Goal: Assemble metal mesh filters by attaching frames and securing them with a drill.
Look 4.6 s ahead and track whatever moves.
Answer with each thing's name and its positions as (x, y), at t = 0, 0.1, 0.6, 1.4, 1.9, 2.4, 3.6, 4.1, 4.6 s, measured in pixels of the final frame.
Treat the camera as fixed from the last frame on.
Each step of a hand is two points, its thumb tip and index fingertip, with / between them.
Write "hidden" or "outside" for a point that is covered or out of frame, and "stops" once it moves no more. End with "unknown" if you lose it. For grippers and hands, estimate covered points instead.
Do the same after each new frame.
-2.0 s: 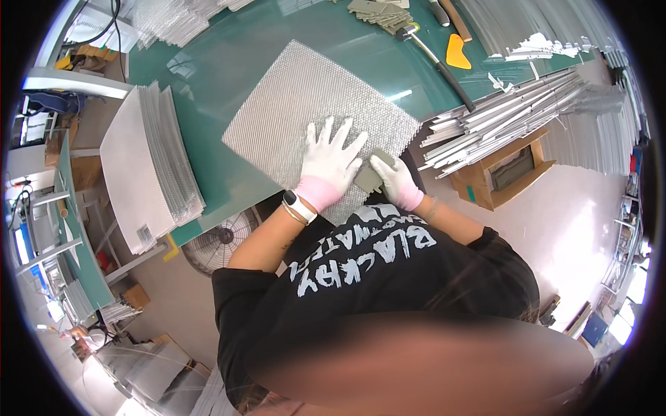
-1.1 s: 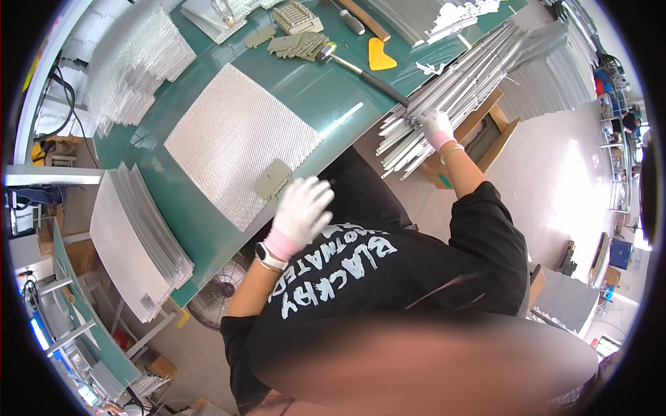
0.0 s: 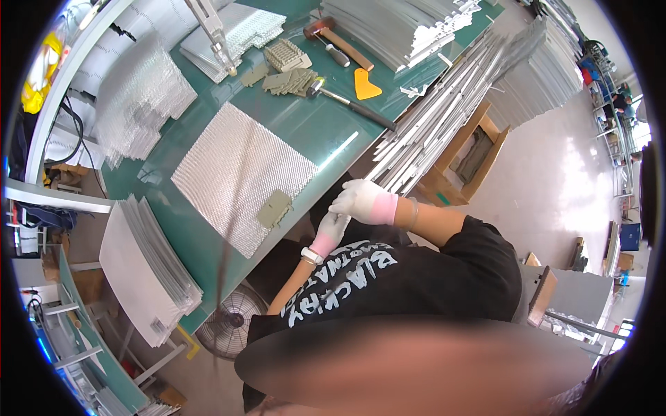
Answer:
silver mesh filter panel: (241, 175) (241, 175) (241, 175) (241, 175) (241, 175) (252, 207) (218, 176) (229, 181) (234, 184)
olive plastic latch plate: (275, 209) (275, 209) (275, 209) (275, 209) (275, 209) (271, 262) (242, 217) (261, 216) (275, 226)
bendable aluminum frame strip: (401, 151) (399, 151) (381, 170) (371, 252) (397, 237) (377, 229) (369, 239) (380, 213) (380, 219)
left hand: (348, 217)/(347, 206) (343, 216)/(340, 203) (349, 212)/(346, 200) (246, 295)/(268, 273) (276, 279)/(277, 262) (311, 230)/(320, 215) (273, 169)/(281, 162) (311, 226)/(320, 206) (247, 263)/(211, 244)
right hand: (346, 212)/(338, 213) (348, 213)/(340, 213) (339, 222)/(338, 220) (468, 124)/(453, 122) (363, 79)/(357, 90) (332, 201)/(321, 181) (332, 208)/(318, 186) (281, 168)/(282, 165) (306, 168)/(302, 165)

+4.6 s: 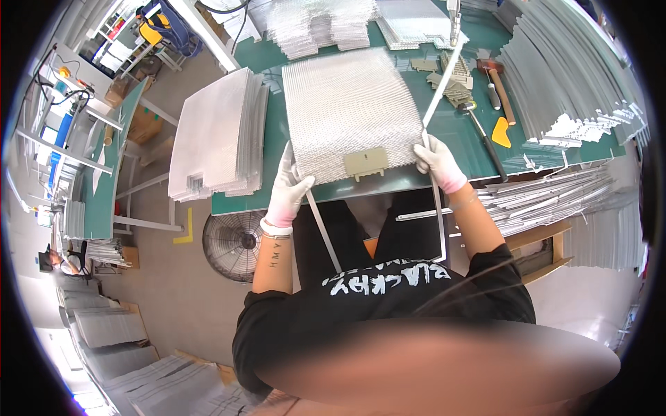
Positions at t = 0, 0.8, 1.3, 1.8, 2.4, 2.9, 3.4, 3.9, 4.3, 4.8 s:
silver mesh filter panel: (352, 114) (350, 105) outside outside outside (371, 72) (370, 113) (367, 124) (392, 203) (398, 226)
olive plastic latch plate: (365, 162) (385, 194) (354, 77) (380, 80) (375, 87) (384, 152) (378, 167) (372, 158) (375, 150) (379, 159)
bendable aluminum frame strip: (440, 224) (451, 221) (447, 141) (449, 138) (446, 146) (449, 150) (440, 145) (436, 142) (445, 156) (446, 173)
left hand: (313, 177)/(295, 142) (307, 216)/(293, 187) (246, 111)/(243, 96) (283, 104)/(273, 87) (293, 106)/(279, 85) (304, 131)/(297, 107) (309, 138)/(299, 121) (275, 116)/(271, 103) (335, 216)/(351, 195) (312, 184)/(323, 178)
right hand: (414, 144)/(411, 141) (444, 166)/(438, 153) (443, 65)/(459, 79) (449, 66)/(453, 52) (451, 82)/(454, 63) (456, 108)/(455, 86) (441, 109)/(439, 90) (466, 77)/(458, 69) (503, 191)/(479, 177) (486, 229)/(477, 221)

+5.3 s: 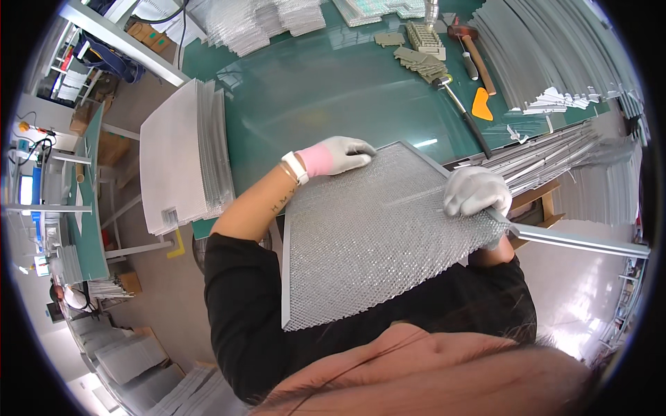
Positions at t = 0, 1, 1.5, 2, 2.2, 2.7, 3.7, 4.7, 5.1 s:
silver mesh filter panel: (375, 234) (332, 117) (328, 125) (330, 126) (330, 121) (329, 121) (329, 132) (318, 147) (326, 145)
olive plastic latch plate: (349, 165) (342, 153) (340, 166) (342, 169) (342, 167) (344, 169) (344, 174) (339, 183) (345, 184)
bendable aluminum frame strip: (429, 160) (413, 114) (414, 129) (420, 133) (419, 129) (419, 131) (421, 136) (416, 148) (426, 148)
left hand: (367, 163)/(372, 152) (230, 141)/(223, 129) (228, 139)/(221, 127) (233, 145)/(227, 133) (231, 141)/(225, 131) (231, 137)/(226, 125) (234, 148)/(230, 133) (244, 132)/(190, 141) (236, 128)/(204, 115)
right hand: (492, 214)/(465, 212) (427, 57)/(481, 3) (443, 70)/(413, 19) (449, 69)/(417, 11) (433, 62)/(411, 32) (439, 62)/(443, 20) (434, 86)/(395, 61) (352, 97)/(271, 95) (364, 87)/(282, 89)

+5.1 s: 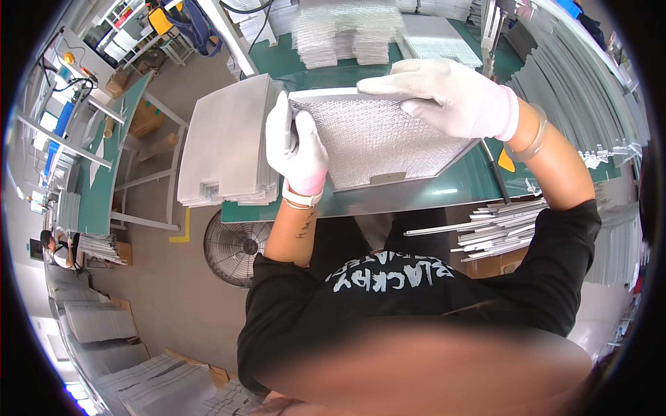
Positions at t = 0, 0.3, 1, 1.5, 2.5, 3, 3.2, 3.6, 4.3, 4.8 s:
silver mesh filter panel: (380, 142) (379, 148) (397, 123) (362, 109) (370, 94) (374, 92) (376, 88) (379, 90) (370, 89) hidden
olive plastic latch plate: (387, 178) (388, 181) (389, 172) (299, 113) (304, 103) (310, 92) (314, 87) (317, 87) (321, 81) hidden
bendable aluminum frame strip: (456, 159) (456, 162) (456, 147) (396, 150) (352, 139) (359, 129) (361, 129) (362, 131) (361, 130) hidden
small black-handled mallet: (492, 166) (492, 166) (492, 166) (491, 154) (495, 122) (468, 151) stops
orange drill with gray screw feeder: (491, 26) (491, 26) (491, 26) (491, 26) (491, 26) (502, 14) (505, 7) (529, 4) (497, 5) (448, 33)
left hand: (303, 114)/(281, 93) (303, 113)/(290, 92) (282, 104)/(270, 87) (435, 115)/(455, 109) (452, 105)/(439, 97) (455, 104)/(445, 104) (455, 99)/(446, 99) (459, 103)/(448, 101) (463, 114)/(462, 105) (458, 128)/(466, 127)
right hand: (419, 104)/(365, 86) (417, 101)/(366, 86) (489, 91)/(484, 65) (492, 168)/(495, 153) (507, 163)/(502, 131) outside outside outside outside outside

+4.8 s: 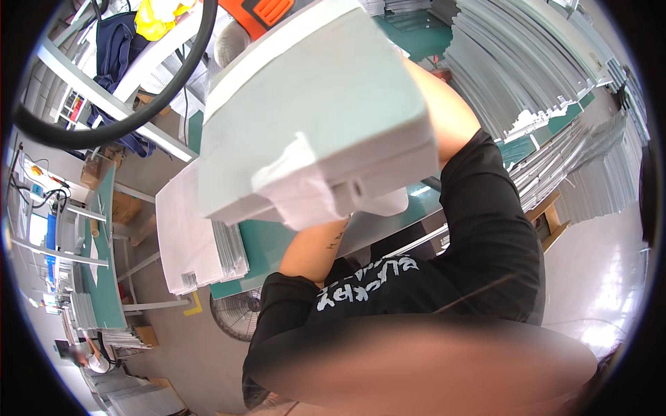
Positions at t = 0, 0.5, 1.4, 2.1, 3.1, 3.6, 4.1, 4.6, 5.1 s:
silver mesh filter panel: hidden hidden (317, 225) (335, 255) (335, 255) (360, 245) (366, 243) (369, 245) (373, 246)
olive plastic latch plate: hidden hidden (282, 188) hidden hidden (340, 231) hidden hidden hidden
bendable aluminum frame strip: hidden hidden (338, 166) (375, 235) (375, 235) (401, 222) (404, 224) (408, 226) (409, 228)
orange drill with gray screw feeder: (307, 94) (314, 105) (310, 61) (341, 102) (345, 105) (355, 99) (316, 136) (303, 161) (311, 176)
left hand: (388, 147)/(393, 145) (386, 152)/(387, 143) (322, 296)/(321, 289) (300, 185)/(312, 134) (297, 205)/(313, 150) (345, 227)/(333, 225) (350, 236)/(339, 230) (356, 241)/(345, 234) (358, 239)/(350, 224)
right hand: (276, 27)/(252, 35) (288, 33)/(268, 44) outside (366, 57)/(343, 38) (381, 38)/(356, 15) (393, 37)/(378, 38) (338, 97)/(314, 87) (303, 168)/(278, 131) (324, 187)/(285, 156)

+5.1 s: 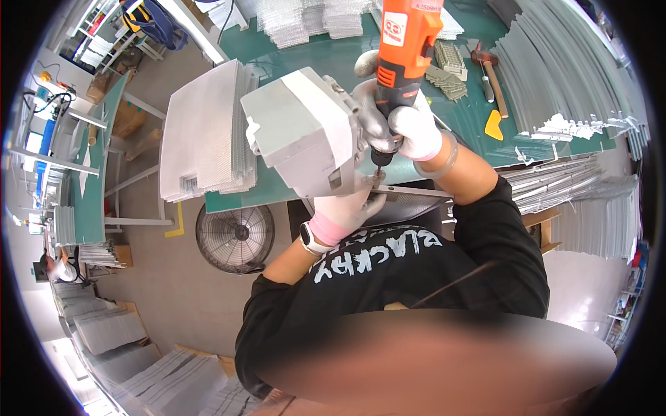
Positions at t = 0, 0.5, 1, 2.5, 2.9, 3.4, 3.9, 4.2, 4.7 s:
silver mesh filter panel: (393, 206) (351, 171) (354, 128) (594, 55) (590, 49) stops
olive plastic latch plate: hidden (354, 134) (356, 53) hidden hidden hidden hidden hidden hidden
bendable aluminum frame strip: (435, 198) (414, 151) (428, 91) (584, 63) (583, 57) stops
orange drill with gray screw feeder: (364, 104) (449, 3) hidden outside stops
fine notched mesh sheet: (197, 130) (197, 130) (197, 130) (259, 91) (331, 143) (328, 121) stops
coarse shiny notched mesh sheet: outside outside outside outside outside outside outside outside (296, 12)
left hand: (380, 194)/(377, 176) (349, 134)/(329, 132) (353, 54)/(334, 47) (242, 202)/(232, 167) (351, 184)/(345, 149) (282, 48)/(249, 33) outside (241, 5)/outside (236, 81)/(228, 72)
right hand: (397, 114)/(349, 68) outside unknown

